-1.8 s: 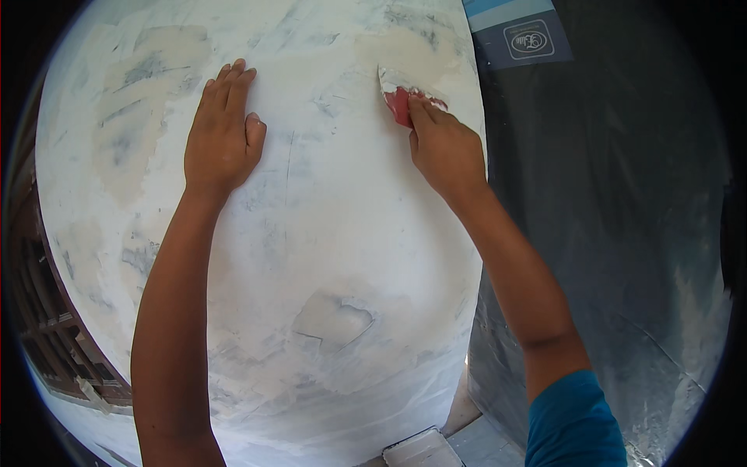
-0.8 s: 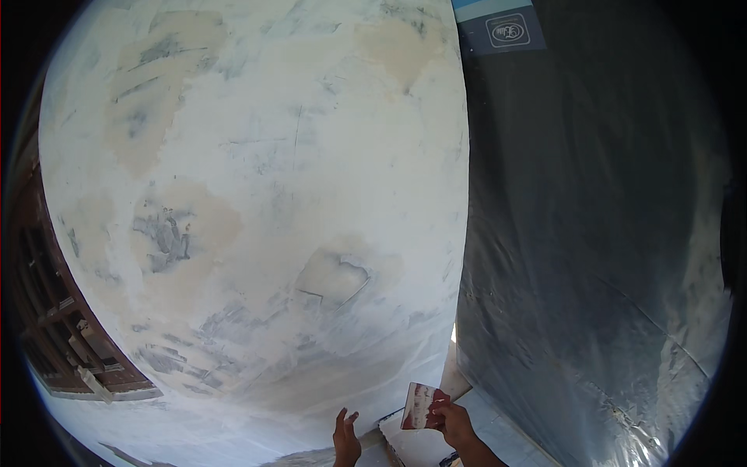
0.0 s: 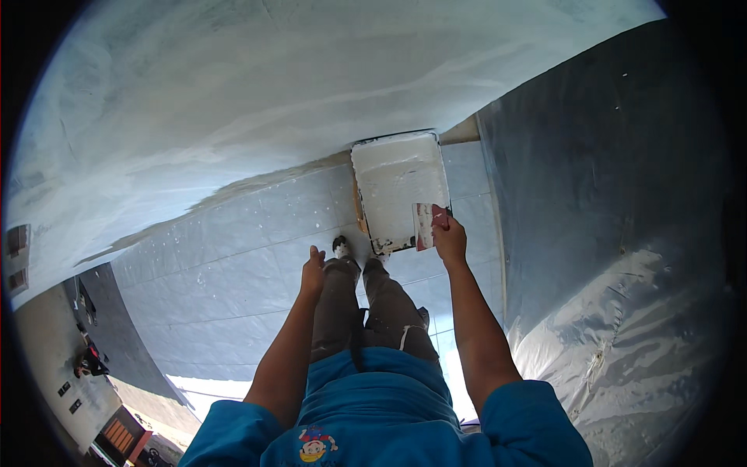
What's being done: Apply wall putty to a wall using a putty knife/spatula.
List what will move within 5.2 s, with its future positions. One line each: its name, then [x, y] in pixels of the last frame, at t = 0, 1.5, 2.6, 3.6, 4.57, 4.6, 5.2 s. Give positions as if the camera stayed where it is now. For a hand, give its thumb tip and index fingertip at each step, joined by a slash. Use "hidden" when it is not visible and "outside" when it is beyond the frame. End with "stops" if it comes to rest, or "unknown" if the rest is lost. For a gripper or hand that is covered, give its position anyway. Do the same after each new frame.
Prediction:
red putty knife: [428, 224] [383, 196] [382, 201] [387, 197] [390, 193] [387, 195] [378, 198]
right hand: [435, 225]/[438, 224] [391, 194]/[394, 193] [386, 203]/[389, 204] [389, 202]/[392, 202] [389, 198]/[393, 200] stops

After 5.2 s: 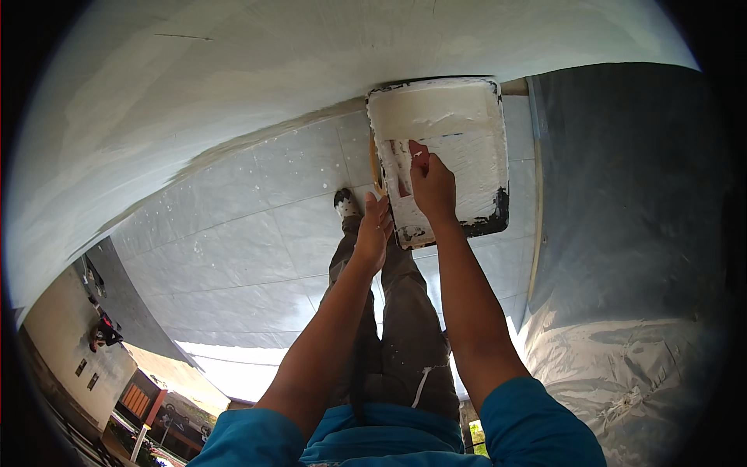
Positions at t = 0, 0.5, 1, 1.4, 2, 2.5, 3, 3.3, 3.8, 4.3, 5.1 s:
right hand: [417, 164]/[423, 166] [418, 167]/[423, 168] [421, 167]/[428, 170] [421, 164]/[426, 165] [418, 171]/[424, 172] [412, 171]/[417, 171] [404, 176]/[411, 177] [411, 174]/[417, 175] stops

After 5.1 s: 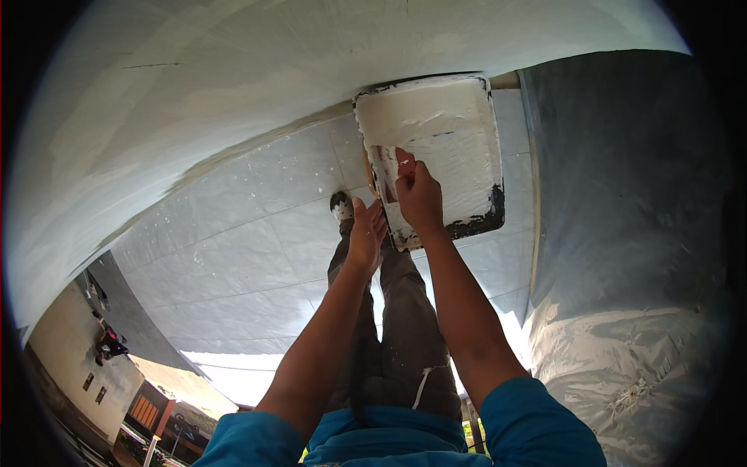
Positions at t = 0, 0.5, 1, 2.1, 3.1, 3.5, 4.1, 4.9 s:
red putty knife: [393, 172] [396, 168] [405, 166] [409, 170] [416, 168] [409, 163] [394, 171] [394, 172]
right hand: [404, 173]/[410, 174] [406, 167]/[410, 169] [414, 168]/[415, 169] [419, 171]/[414, 170] [428, 179]/[426, 170] [416, 170]/[419, 168] [401, 176]/[406, 175] [404, 181]/[409, 180]

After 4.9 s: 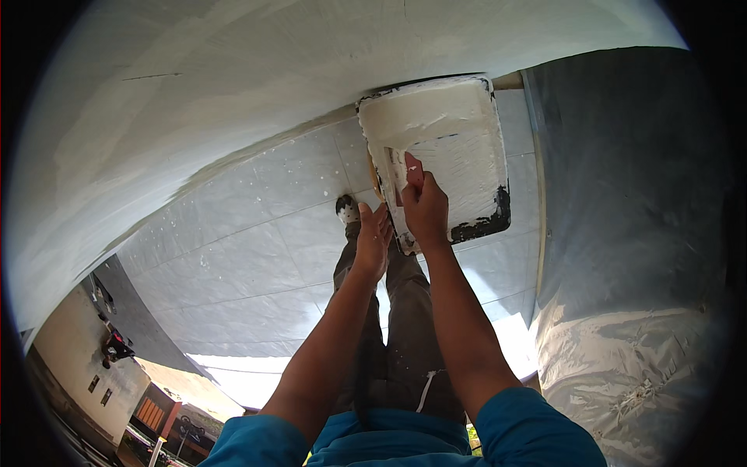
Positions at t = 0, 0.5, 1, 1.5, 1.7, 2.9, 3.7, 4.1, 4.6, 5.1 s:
red putty knife: [404, 175] [410, 173] [418, 171] [407, 166] [411, 170] [423, 173] [537, 187] hidden hidden hidden
right hand: [414, 183]/[419, 182] [415, 184]/[421, 182] [422, 180]/[428, 178] [415, 169]/[417, 168] [421, 173]/[419, 174] [434, 181]/[430, 179] [542, 227]/[545, 163] unknown

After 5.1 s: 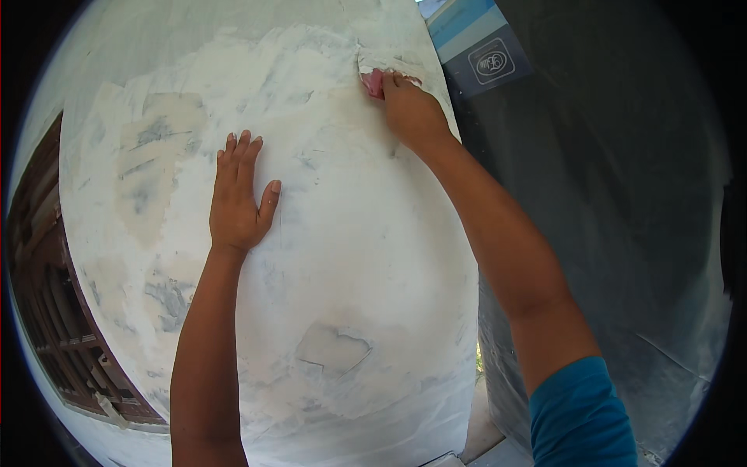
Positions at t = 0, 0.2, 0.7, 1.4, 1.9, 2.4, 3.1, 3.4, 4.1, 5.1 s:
red putty knife: [385, 81] [364, 124] [372, 118] [391, 76] [389, 72] [396, 91] [353, 174] [388, 97] [358, 198] [357, 207]
right hand: [394, 98]/[393, 82] [382, 142]/[376, 120] [385, 133]/[382, 111] [417, 101]/[411, 101] [408, 92]/[407, 88] [404, 115]/[400, 100] [391, 170]/[379, 156] [397, 121]/[393, 99] [382, 200]/[371, 179] [379, 225]/[364, 199]

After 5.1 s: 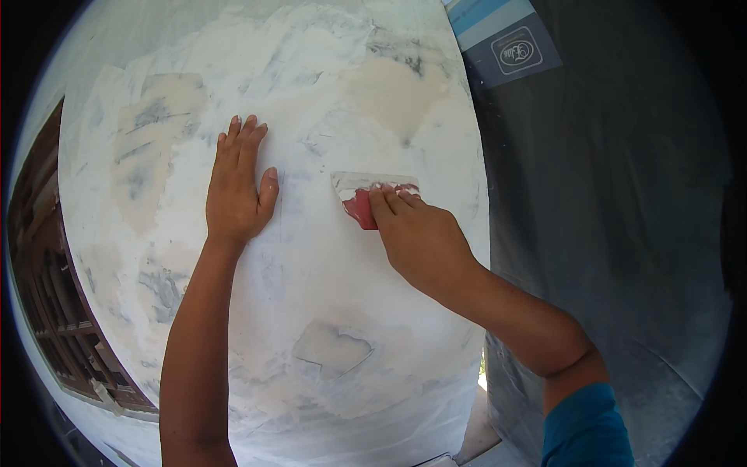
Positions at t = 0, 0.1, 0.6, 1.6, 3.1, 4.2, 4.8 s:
red putty knife: [372, 197] [380, 142] [401, 212] [387, 220] [438, 138] [422, 368] outside
right hand: [396, 219]/[381, 189] [423, 162]/[403, 148] [436, 212]/[419, 184] [426, 223]/[408, 193] [447, 177]/[443, 147] [434, 389]/[428, 376] outside

